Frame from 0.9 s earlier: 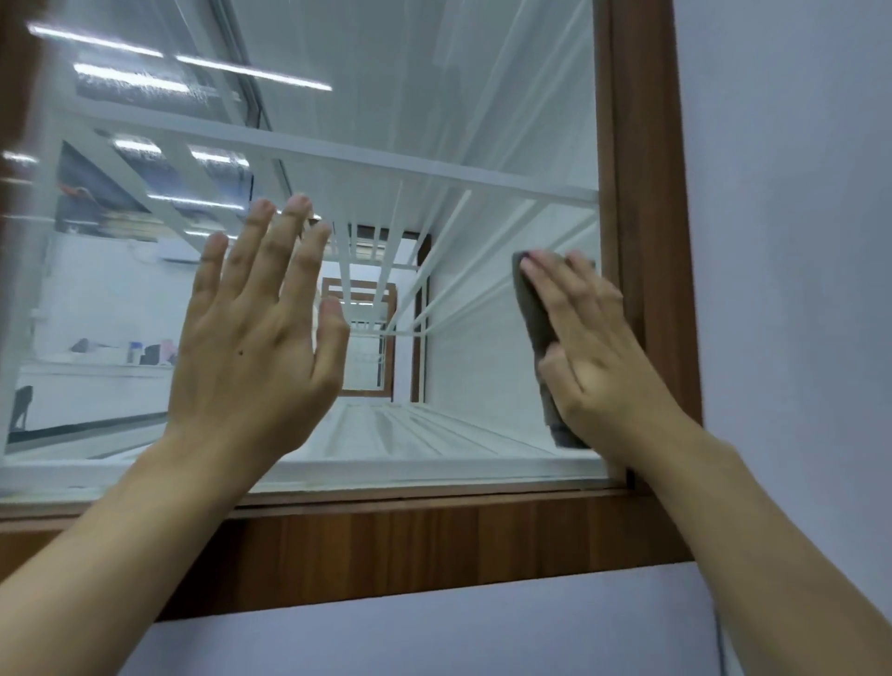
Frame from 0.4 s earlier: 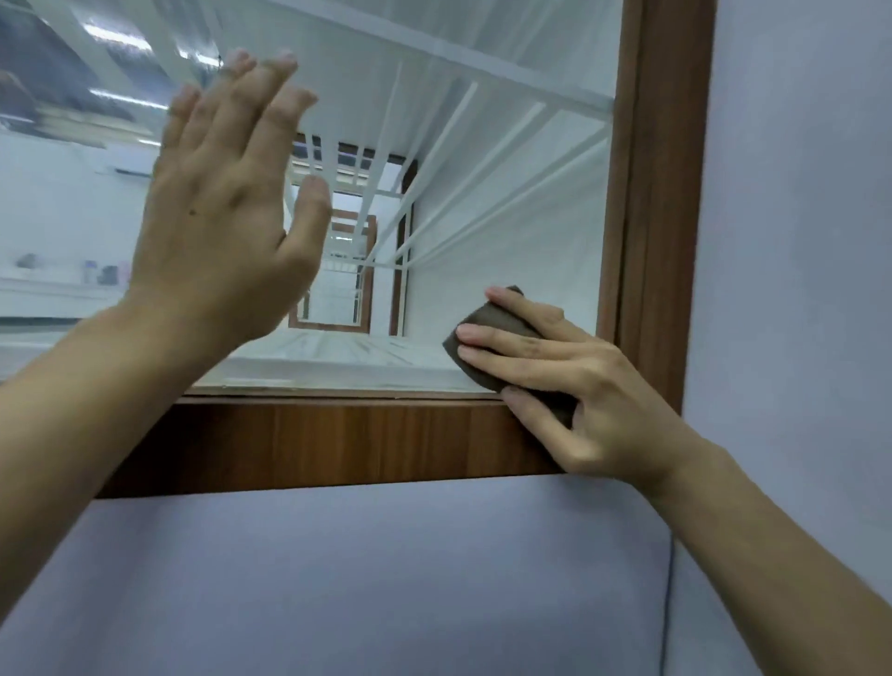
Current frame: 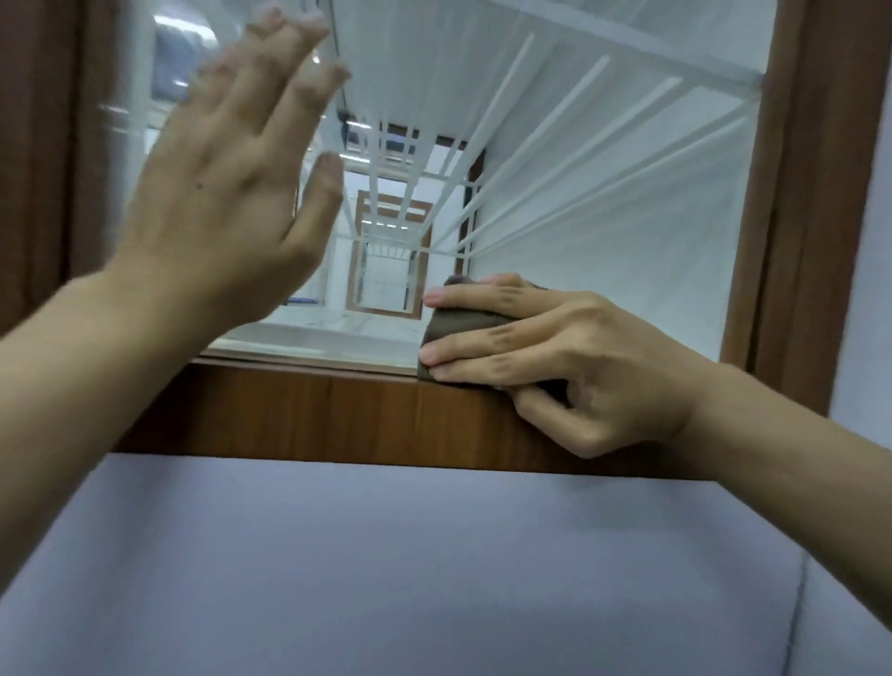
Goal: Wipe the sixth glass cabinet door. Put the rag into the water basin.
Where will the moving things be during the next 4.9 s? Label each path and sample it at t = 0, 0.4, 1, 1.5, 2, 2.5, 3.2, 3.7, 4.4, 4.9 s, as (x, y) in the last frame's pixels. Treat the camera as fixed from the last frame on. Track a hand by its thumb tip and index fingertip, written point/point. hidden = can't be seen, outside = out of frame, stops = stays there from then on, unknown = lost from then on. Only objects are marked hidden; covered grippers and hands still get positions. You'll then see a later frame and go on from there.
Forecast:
olive-gray rag: (460, 329) (254, 295) (120, 284) (201, 297) (162, 258) outside outside outside (18, 238) (151, 254)
left hand: (326, 146)/(317, 57) (139, 114)/(127, 8) outside/(49, 14) outside/(49, 23) outside outside outside outside outside (121, 235)/(129, 256)
right hand: (508, 370)/(434, 367) (299, 342)/(217, 344) (152, 335)/(72, 336) (186, 316)/(110, 246) (137, 298)/(69, 211) outside outside outside (9, 235)/(18, 233) (144, 252)/(145, 251)

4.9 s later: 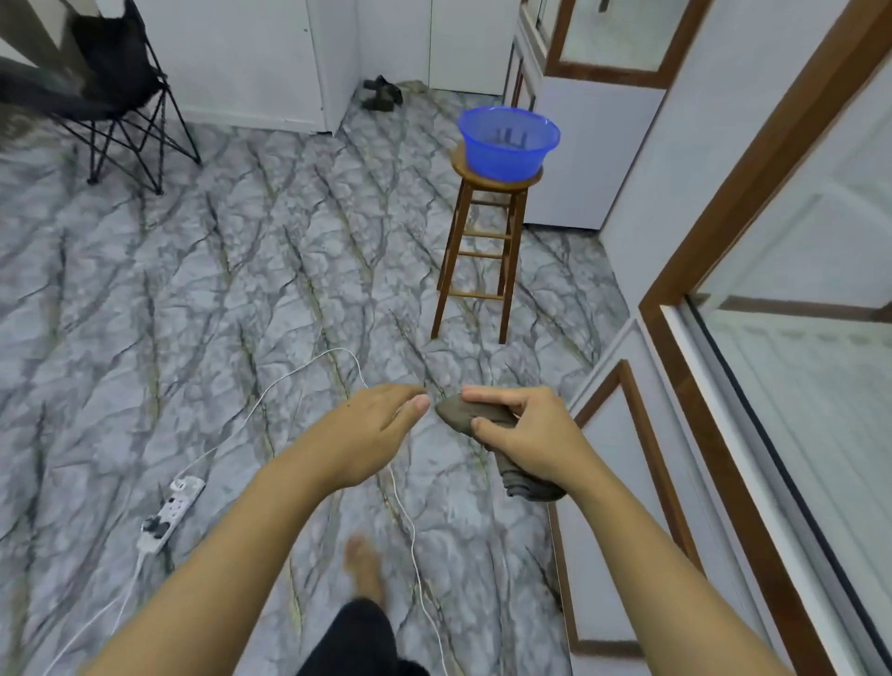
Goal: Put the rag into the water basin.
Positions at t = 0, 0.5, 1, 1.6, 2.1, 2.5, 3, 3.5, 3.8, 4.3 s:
olive-gray rag: (491, 425) (463, 214) (497, 143) (505, 117) (507, 113) (508, 126) (506, 147) (510, 155) (509, 156) (512, 146)
left hand: (425, 396)/(428, 395) (423, 185)/(422, 210) (474, 120)/(474, 139) (504, 101)/(497, 121) (498, 97)/(490, 107) (500, 99)/(488, 115) (484, 141)/(487, 130) (499, 152)/(494, 154) (498, 150)/(495, 151) (503, 129)/(499, 143)
right hand: (476, 423)/(462, 393) (452, 211)/(446, 196) (490, 144)/(484, 132) (500, 118)/(496, 104) (520, 112)/(516, 119) (526, 131)/(523, 134) (525, 149)/(520, 138) (519, 156)/(515, 151) (521, 155)/(515, 154) (521, 144)/(518, 139)

